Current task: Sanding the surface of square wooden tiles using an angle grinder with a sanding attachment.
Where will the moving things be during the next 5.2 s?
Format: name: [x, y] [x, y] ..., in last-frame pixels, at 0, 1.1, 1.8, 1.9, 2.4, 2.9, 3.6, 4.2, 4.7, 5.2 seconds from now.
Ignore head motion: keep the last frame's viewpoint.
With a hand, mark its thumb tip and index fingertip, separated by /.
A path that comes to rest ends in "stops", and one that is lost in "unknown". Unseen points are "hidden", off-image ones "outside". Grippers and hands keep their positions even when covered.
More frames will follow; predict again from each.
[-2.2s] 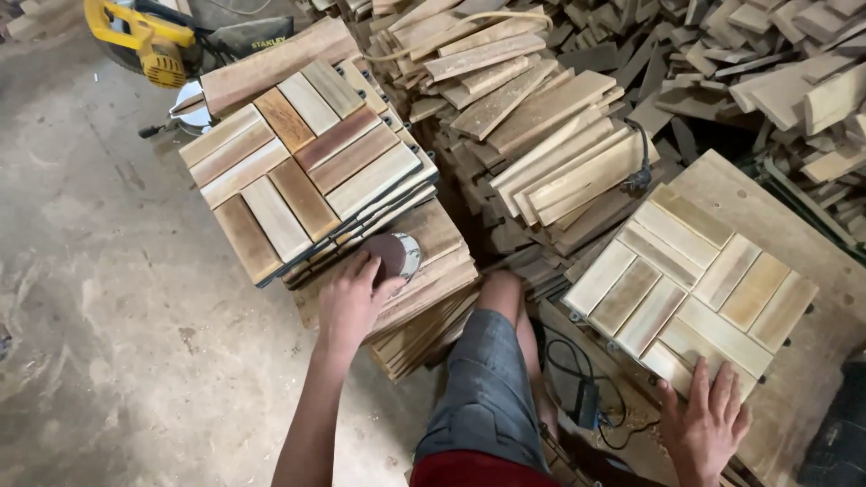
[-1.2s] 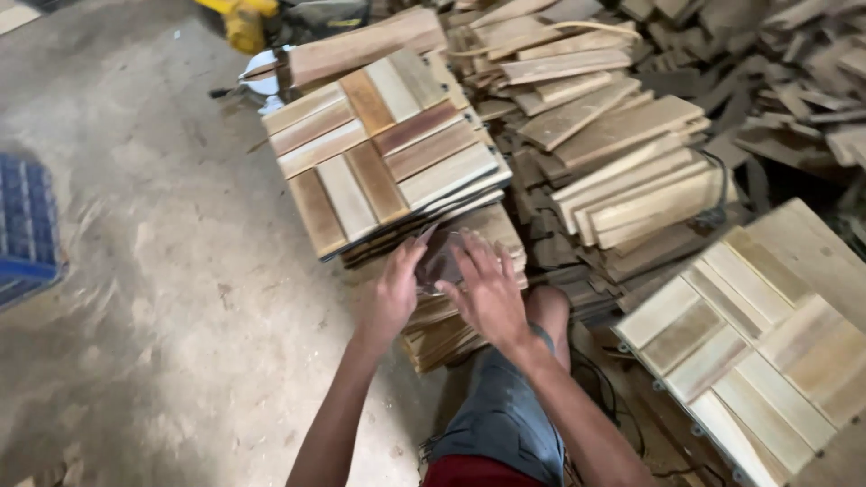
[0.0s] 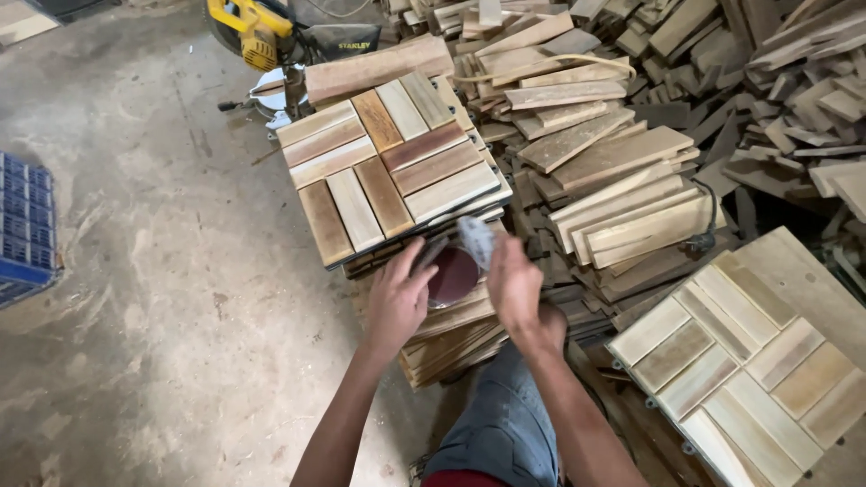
single white-backed sandpaper disc: [476, 242] [715, 451] hidden hidden hidden hidden hidden hidden hidden hidden
left hand: [421, 282]/[436, 271] [721, 436]/[710, 404] [722, 373]/[733, 346] [727, 372]/[739, 343] [728, 373]/[736, 344] [724, 374]/[737, 343] [723, 373]/[741, 346] [727, 370]/[735, 348] [721, 366]/[731, 347] [716, 360]/[731, 346]
right hand: [489, 252]/[496, 246] [701, 472]/[727, 470] outside outside outside outside outside outside outside [776, 454]/[763, 430]

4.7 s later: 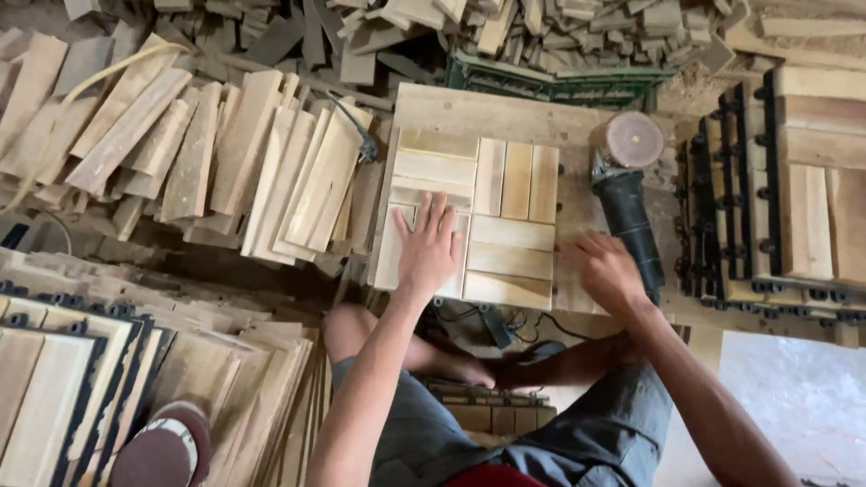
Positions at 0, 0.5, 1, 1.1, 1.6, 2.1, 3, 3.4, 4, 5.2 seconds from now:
single white-backed sandpaper disc: hidden hidden [552, 266] [542, 277] [487, 253] hidden hidden hidden hidden hidden
left hand: [459, 233]/[453, 211] [453, 233]/[452, 212] [440, 254]/[399, 228] [448, 246]/[391, 217] [452, 220]/[443, 188] stops
right hand: [579, 261]/[568, 252] [534, 255]/[516, 247] [557, 270]/[556, 266] [545, 280]/[549, 286] [483, 261]/[486, 255] [493, 282]/[499, 280] [494, 276]/[508, 272] [498, 300]/[503, 287] [497, 299]/[499, 284] [527, 267]/[514, 269]

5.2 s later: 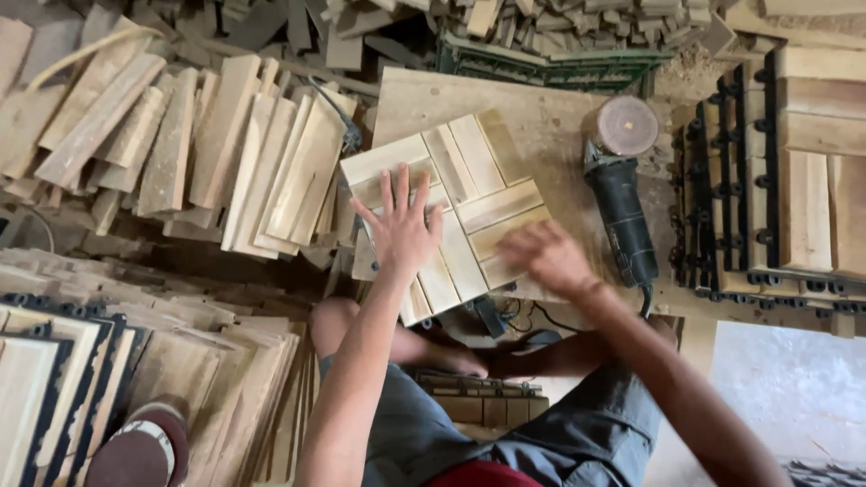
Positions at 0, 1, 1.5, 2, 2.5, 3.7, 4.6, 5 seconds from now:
pale square slatted wooden tile: [453, 211] [456, 212] [455, 211] [452, 217] [473, 224] [479, 217] stops
single white-backed sandpaper disc: hidden hidden [561, 232] [517, 239] [466, 247] hidden hidden hidden
left hand: [440, 210]/[427, 178] [440, 209]/[428, 178] [428, 216]/[418, 204] [414, 200]/[398, 174] [434, 233]/[423, 201] [431, 214]/[426, 183] stops
right hand: [516, 259]/[502, 261] [497, 268]/[490, 267] [557, 238]/[566, 234] [512, 324]/[511, 324] [463, 250]/[465, 246] [499, 293]/[505, 296] [463, 238]/[461, 234] [509, 282]/[515, 282]

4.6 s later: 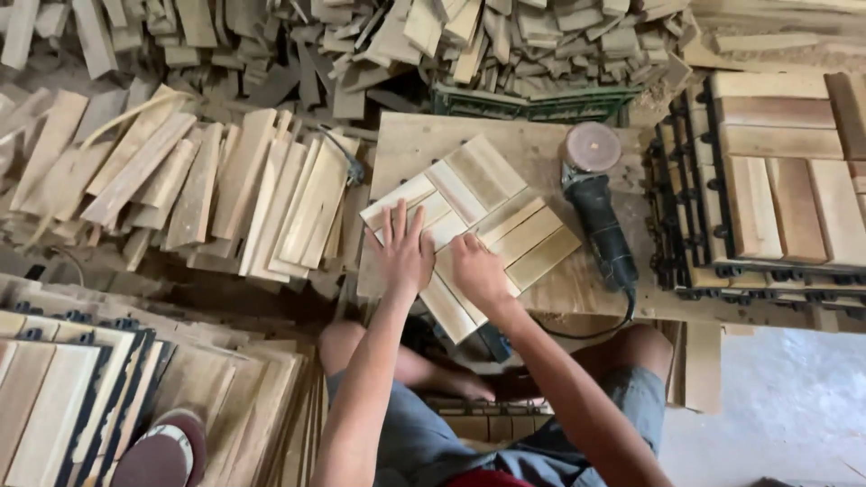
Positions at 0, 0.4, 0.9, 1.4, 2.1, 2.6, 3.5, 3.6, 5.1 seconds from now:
left hand: [429, 236]/[423, 210] [430, 233]/[423, 209] [430, 235]/[423, 209] [431, 236]/[421, 210] [431, 234]/[422, 209] [432, 233]/[423, 209] [433, 231]/[423, 207] [432, 231]/[423, 207] [425, 223]/[405, 199]
right hand: [458, 255]/[457, 252] [504, 294]/[509, 293] [513, 287]/[507, 281] [474, 234]/[474, 235] [479, 241]/[481, 244] [489, 246]/[490, 247] [493, 279]/[503, 264] [532, 307]/[534, 300] [470, 278]/[471, 259]

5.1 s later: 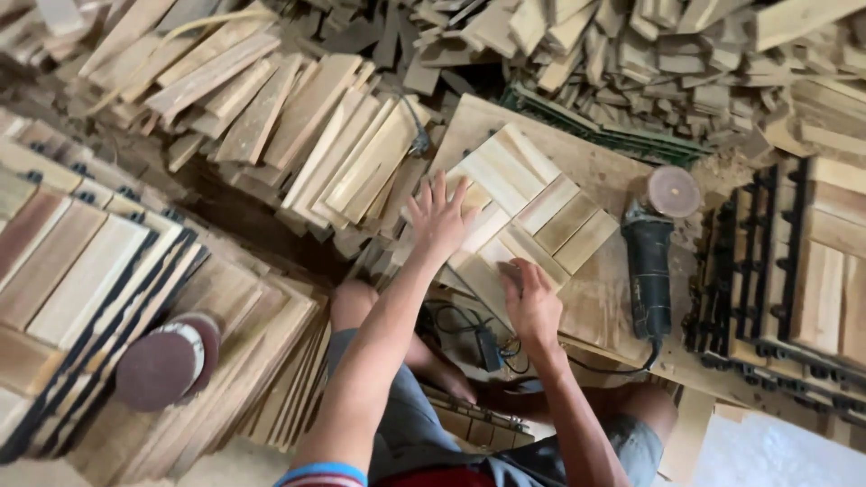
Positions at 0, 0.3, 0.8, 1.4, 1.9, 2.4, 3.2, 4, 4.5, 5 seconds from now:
single white-backed sandpaper disc: [509, 272] [481, 243] [545, 310] [549, 319] [556, 298] hidden hidden hidden hidden hidden
left hand: [476, 211]/[463, 183] [477, 206]/[461, 176] [481, 206]/[464, 179] [477, 208]/[458, 178] [469, 219]/[442, 194] [479, 225]/[446, 195] stops
right hand: [505, 278]/[512, 260] [479, 247]/[484, 239] [546, 323]/[551, 315] [549, 330]/[553, 322] [548, 293]/[550, 285] [514, 267]/[508, 260] [563, 278]/[557, 269] [593, 278]/[597, 274] [530, 237]/[525, 242] [547, 244]/[548, 241]

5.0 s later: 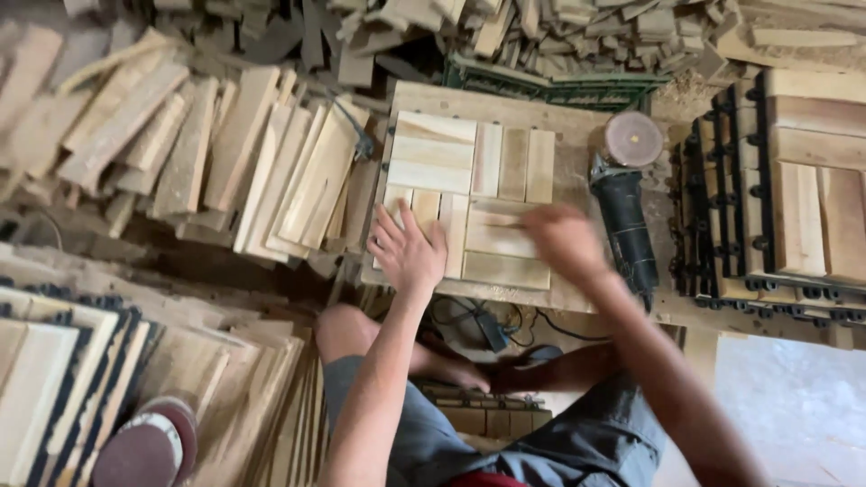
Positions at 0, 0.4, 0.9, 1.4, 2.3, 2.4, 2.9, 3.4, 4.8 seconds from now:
pale square slatted wooden tile: [470, 198] [469, 198] [469, 198] [469, 198] [469, 196] [469, 196] [467, 196] [468, 197] [463, 223]
left hand: [439, 224]/[401, 202] [437, 225]/[399, 202] [435, 224]/[399, 202] [435, 227]/[399, 202] [435, 222]/[399, 200] [435, 223]/[399, 200] [434, 224]/[398, 202] [433, 226]/[399, 202] [441, 214]/[416, 187]
right hand: [514, 228]/[515, 223] [513, 226]/[507, 226] [536, 236]/[528, 235] [525, 236]/[517, 231] [585, 233]/[584, 224] [544, 223]/[543, 221] [584, 232]/[574, 241] [497, 220]/[484, 223] [493, 321]/[483, 314]

